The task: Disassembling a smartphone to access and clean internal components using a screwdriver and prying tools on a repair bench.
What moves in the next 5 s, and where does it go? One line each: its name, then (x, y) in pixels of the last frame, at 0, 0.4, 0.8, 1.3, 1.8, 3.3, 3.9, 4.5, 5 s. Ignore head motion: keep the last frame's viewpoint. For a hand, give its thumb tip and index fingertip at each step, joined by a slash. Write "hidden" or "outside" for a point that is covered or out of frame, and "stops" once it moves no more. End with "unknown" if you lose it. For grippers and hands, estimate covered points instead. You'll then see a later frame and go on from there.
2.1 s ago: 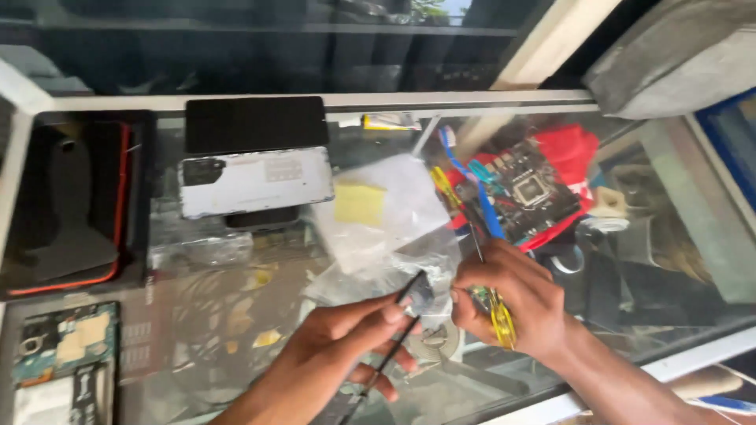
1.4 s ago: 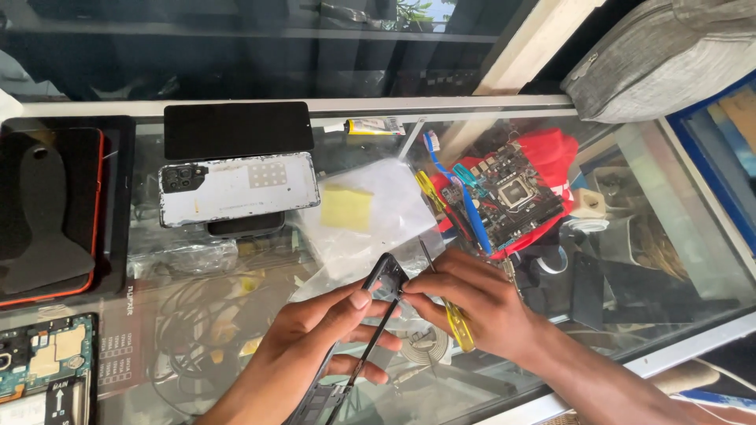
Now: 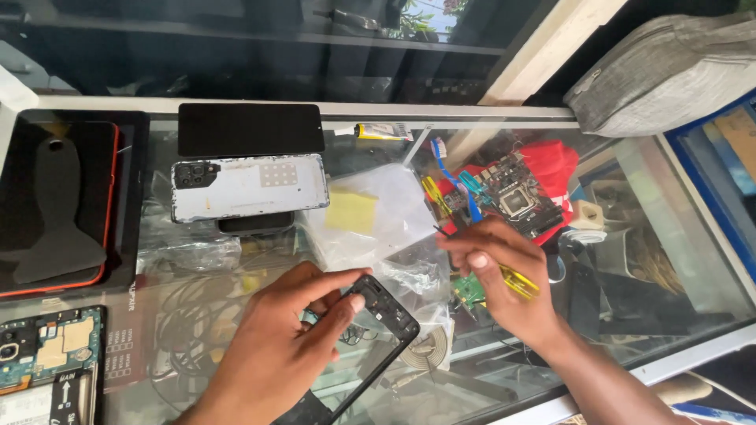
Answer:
black phone mid-frame: (352, 354) (365, 364) (386, 377) (389, 381) stops
yellow-handled screwdriver: (500, 270) (480, 301) (450, 336) (435, 341) (434, 342) (438, 337) (437, 337) (430, 351) (437, 325)
left hand: (359, 302)/(373, 274) (374, 327)/(382, 289) (386, 359)/(378, 326) (392, 362)/(377, 332) (391, 363)/(376, 333) (389, 362)/(371, 336) stops
right hand: (473, 256)/(443, 244) (439, 298)/(426, 288) (413, 337)/(413, 325) (400, 341)/(402, 331) (400, 342)/(403, 332) (399, 341)/(404, 330) (399, 340)/(403, 331) (396, 348)/(397, 336) (398, 332)/(401, 321)

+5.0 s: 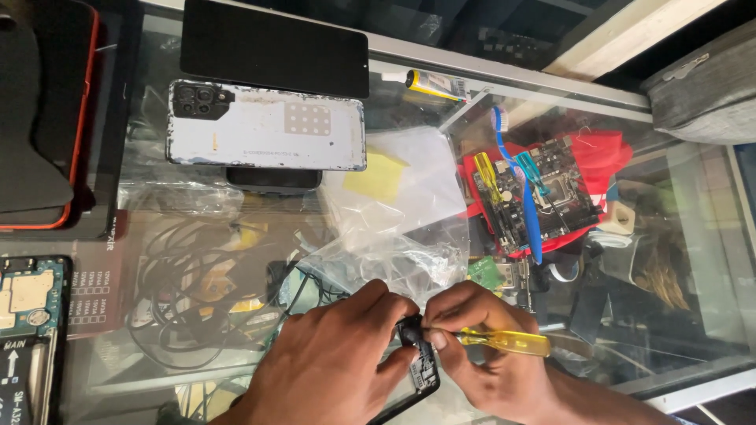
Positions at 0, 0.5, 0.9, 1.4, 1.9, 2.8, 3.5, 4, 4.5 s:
yellow-handled screwdriver: (487, 338) (484, 342) (488, 349) (485, 349) (484, 349) (503, 343) (507, 347) (501, 350) (498, 352)
left hand: (412, 352)/(395, 324) (414, 354)/(396, 326) (414, 355)/(398, 326) (415, 356)/(398, 326) (415, 359)/(398, 326) (410, 349)/(398, 319) (407, 337)/(404, 311) stops
right hand: (438, 337)/(441, 323) (435, 338)/(440, 328) (440, 343)/(445, 331) (437, 342)/(441, 331) (436, 341)/(441, 331) (454, 335)/(459, 333) (463, 342)/(465, 347) (460, 351)/(465, 350) (455, 349)/(459, 352)

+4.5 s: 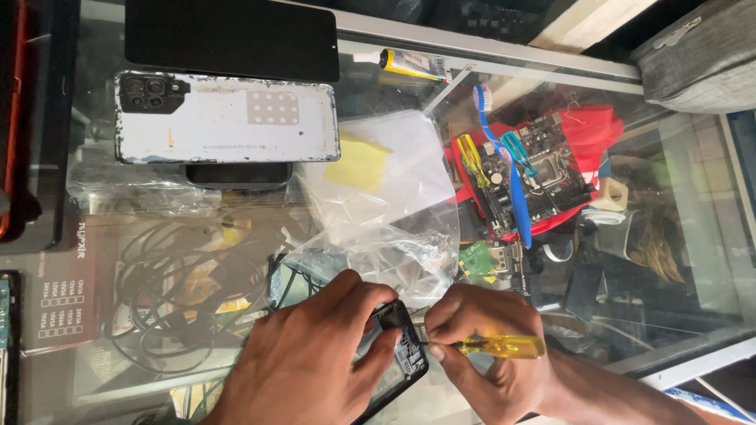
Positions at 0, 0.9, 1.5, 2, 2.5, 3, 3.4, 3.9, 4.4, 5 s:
black phone mid-frame: (390, 373) (389, 373) (359, 370) (333, 351) (327, 357) (329, 368) (333, 383) (340, 378) (363, 325) (368, 320)
yellow-handled screwdriver: (482, 346) (583, 348) (574, 307) (499, 360) (506, 309) (519, 268) (545, 276) (499, 328) (509, 301) (501, 302)
left hand: (391, 335)/(384, 305) (403, 332)/(396, 295) (387, 298)/(382, 263) (358, 257)/(350, 230) (352, 256)/(345, 224) (366, 273)/(359, 239) (375, 299)/(393, 249) (405, 328)/(411, 306) (398, 374)/(405, 273) (386, 355)/(413, 265)
right hand: (437, 345)/(442, 347) (511, 329)/(529, 331) (525, 284)/(515, 274) (442, 362)/(445, 359) (478, 277)/(473, 292) (473, 233)/(481, 244) (506, 231)/(489, 227) (429, 320)/(427, 301) (436, 303)/(443, 286) (432, 303)/(442, 290)

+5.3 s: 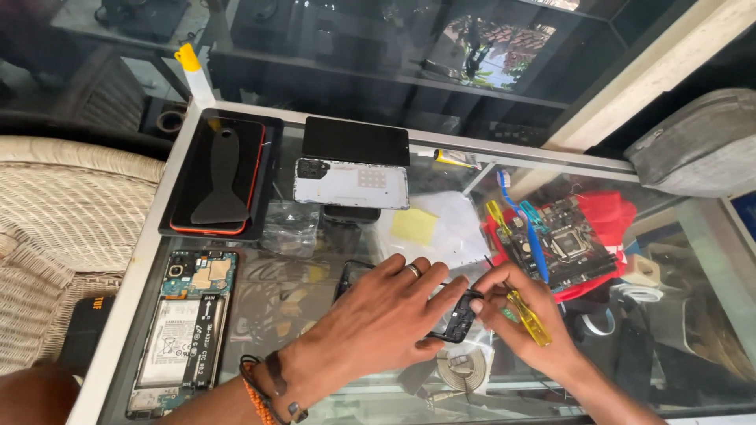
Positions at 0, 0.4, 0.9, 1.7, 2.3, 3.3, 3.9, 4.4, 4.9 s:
black phone mid-frame: (431, 316) (434, 314) (442, 315) (429, 320) (429, 320) (420, 290) (434, 295) stops
yellow-handled screwdriver: (521, 307) (521, 311) (522, 312) (554, 322) (534, 323) (546, 320) (533, 337) (520, 355) (523, 345)
left hand: (444, 343)/(461, 276) (442, 343)/(460, 277) (449, 331)/(459, 276) (438, 353)/(449, 280) (443, 349)/(450, 286) (468, 319)/(449, 327) (483, 333)/(450, 346) (480, 336)/(446, 352) (474, 329)/(447, 355)
right hand: (475, 305)/(483, 297) (474, 306)/(481, 300) (475, 306)/(482, 298) (526, 292)/(508, 287) (499, 302)/(495, 300) (524, 315)/(497, 319) (491, 341)/(490, 333) (503, 357)/(484, 356) (497, 346)/(493, 355)

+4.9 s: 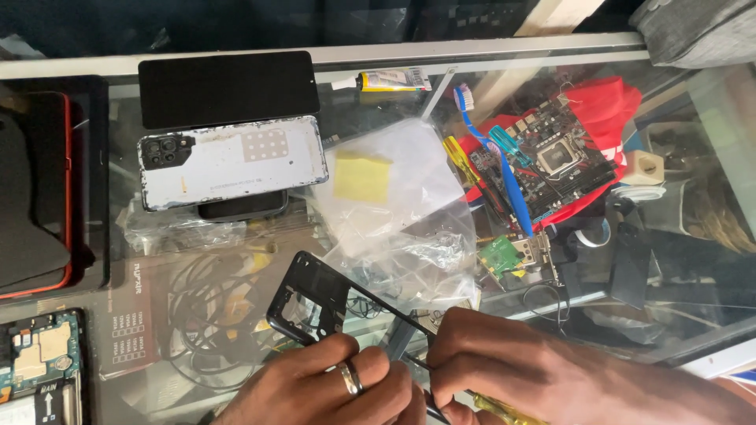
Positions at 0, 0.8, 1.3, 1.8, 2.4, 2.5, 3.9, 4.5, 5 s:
black phone mid-frame: (360, 333) (339, 313) (340, 313) (341, 311) (344, 325) (344, 327) (400, 304) (380, 341) (367, 372)
yellow-handled screwdriver: (484, 401) (522, 286) (491, 341) (478, 379) (491, 253) (491, 253) (526, 288) (489, 345) (442, 341)
left hand: (413, 378)/(380, 418) (389, 374)/(370, 385) (384, 367)/(351, 403) (392, 366)/(359, 392) (392, 404)/(368, 413) (391, 406)/(364, 424) (379, 328)/(317, 219) (367, 308)/(385, 272) (359, 316)/(378, 290)
right hand: (443, 417)/(442, 417) (474, 265)/(473, 272) (442, 356)/(433, 337) (431, 381)/(426, 373) (451, 237)/(454, 226) (453, 239)/(454, 228) (459, 307)/(495, 296) (416, 296)/(422, 279) (384, 292)/(381, 286)

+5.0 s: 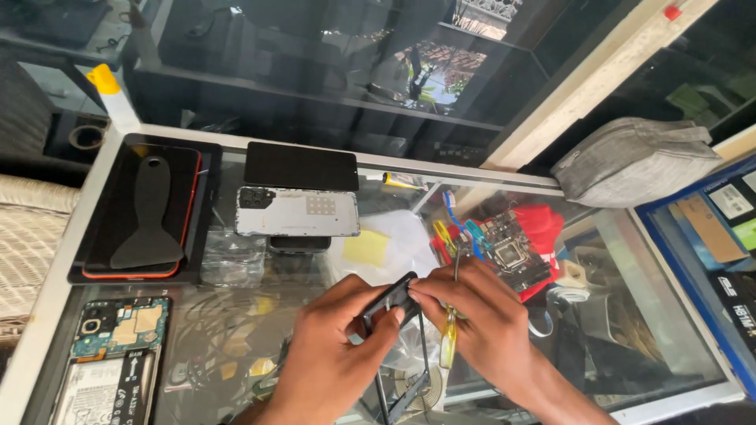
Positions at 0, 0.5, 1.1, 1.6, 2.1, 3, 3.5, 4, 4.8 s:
black phone mid-frame: (399, 348) (399, 359) (374, 344) (375, 342) (381, 327) (365, 279) (417, 270) (375, 370) (369, 282)
yellow-handled screwdriver: (450, 325) (448, 326) (477, 272) (467, 276) (481, 288) (466, 304) (493, 306) (493, 338) (520, 356)
left hand: (396, 311)/(408, 297) (400, 323)/(405, 330) (380, 297)/(386, 294) (377, 295)/(385, 287) (378, 279)/(389, 263) (332, 242)/(338, 256) (401, 339)/(391, 284) (423, 344)/(436, 326) (400, 331)/(414, 318)
right hand: (414, 296)/(416, 287) (414, 303)/(425, 310) (455, 278)/(460, 277) (440, 282)/(441, 275) (447, 279)/(428, 280) (429, 329)/(428, 320) (452, 314)/(456, 307) (443, 337)/(449, 329) (491, 328)/(493, 314)

